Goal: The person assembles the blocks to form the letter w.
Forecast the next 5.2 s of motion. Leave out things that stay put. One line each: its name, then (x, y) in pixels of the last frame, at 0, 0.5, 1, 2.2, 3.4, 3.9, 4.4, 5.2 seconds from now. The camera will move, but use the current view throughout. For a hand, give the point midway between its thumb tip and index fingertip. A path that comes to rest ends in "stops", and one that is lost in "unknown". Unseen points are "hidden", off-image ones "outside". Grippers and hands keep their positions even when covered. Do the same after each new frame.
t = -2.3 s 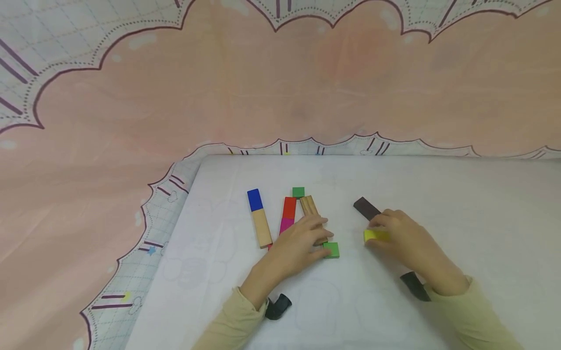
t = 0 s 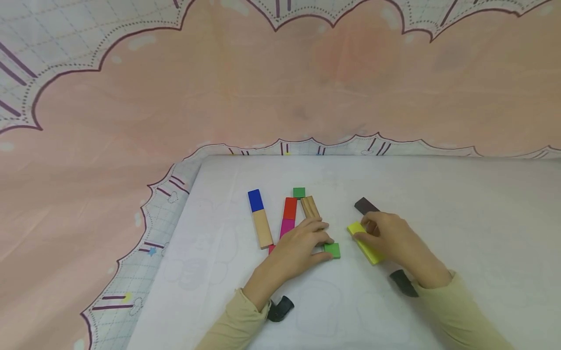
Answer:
yellow rectangular block: (366, 244) (365, 243) (364, 243) (357, 236) (349, 227) stops
right hand: (352, 233) (354, 239) (356, 247) (347, 238) (340, 227) (338, 224) stops

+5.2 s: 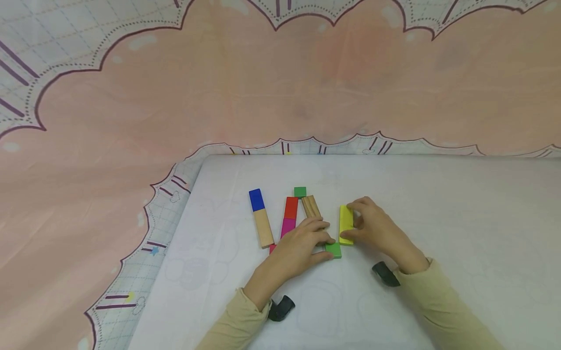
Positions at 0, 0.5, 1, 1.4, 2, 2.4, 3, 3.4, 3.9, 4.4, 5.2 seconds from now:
dark brown rectangular block: (368, 206) (368, 206) (368, 206) (368, 206) (368, 206) (369, 208) (370, 208) (368, 207) (364, 206) (361, 202) (356, 196)
left hand: (328, 250) (328, 250) (328, 250) (329, 250) (331, 245) (340, 240) (342, 245) stops
right hand: (338, 221) (337, 220) (337, 221) (339, 219) (348, 209) (354, 207) (359, 206) (358, 204) (356, 201) (352, 197) (348, 190)

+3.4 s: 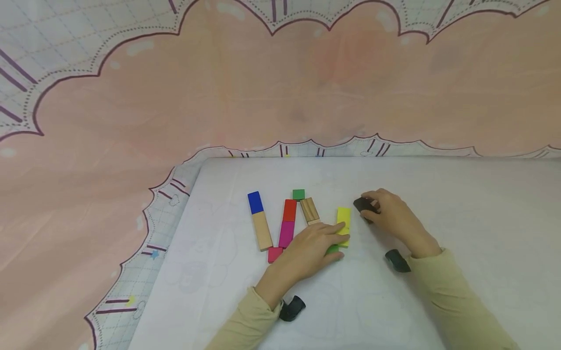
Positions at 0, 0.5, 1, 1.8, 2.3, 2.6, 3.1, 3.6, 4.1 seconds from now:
dark brown rectangular block: (366, 209) (362, 208) (359, 205) (354, 198) (349, 195) stops
right hand: (356, 206) (354, 203) (350, 199) (346, 192) (342, 190) stops

